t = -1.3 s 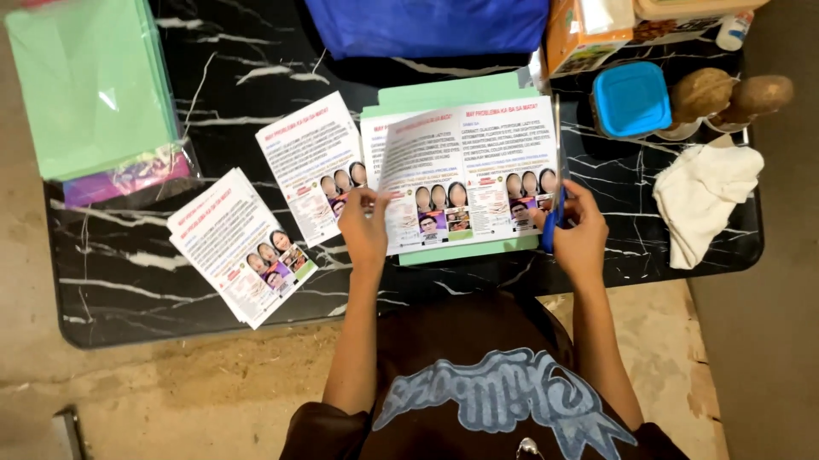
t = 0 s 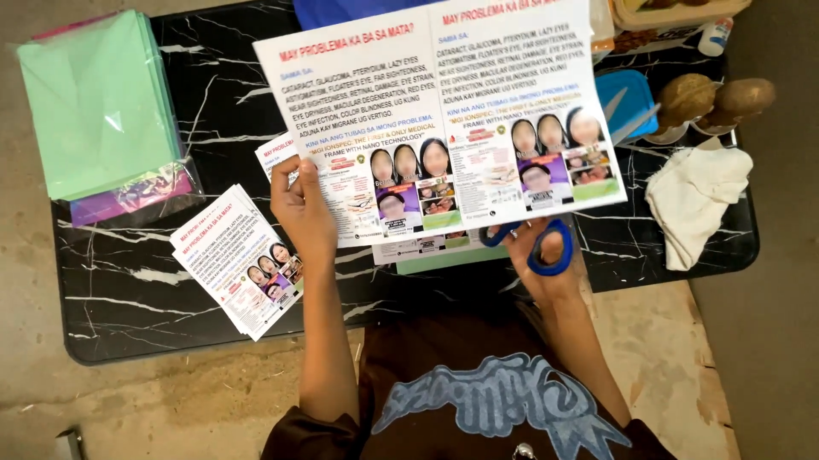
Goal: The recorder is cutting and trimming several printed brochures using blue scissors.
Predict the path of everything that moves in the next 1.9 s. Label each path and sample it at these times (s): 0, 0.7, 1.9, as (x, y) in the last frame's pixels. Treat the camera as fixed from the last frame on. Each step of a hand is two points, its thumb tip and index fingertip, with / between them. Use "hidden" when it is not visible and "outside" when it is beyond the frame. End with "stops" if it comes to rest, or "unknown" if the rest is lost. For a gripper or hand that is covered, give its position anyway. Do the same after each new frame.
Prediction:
printed two-brochure sheet: (442, 121) (451, 114) (491, 102)
blue-handled scissors: (544, 230) (541, 228) (522, 274)
left hand: (307, 164)/(310, 163) (347, 174)/(345, 155) (302, 158)/(266, 132)
right hand: (556, 246)/(532, 196) (534, 222)/(539, 194) (521, 364)/(480, 261)

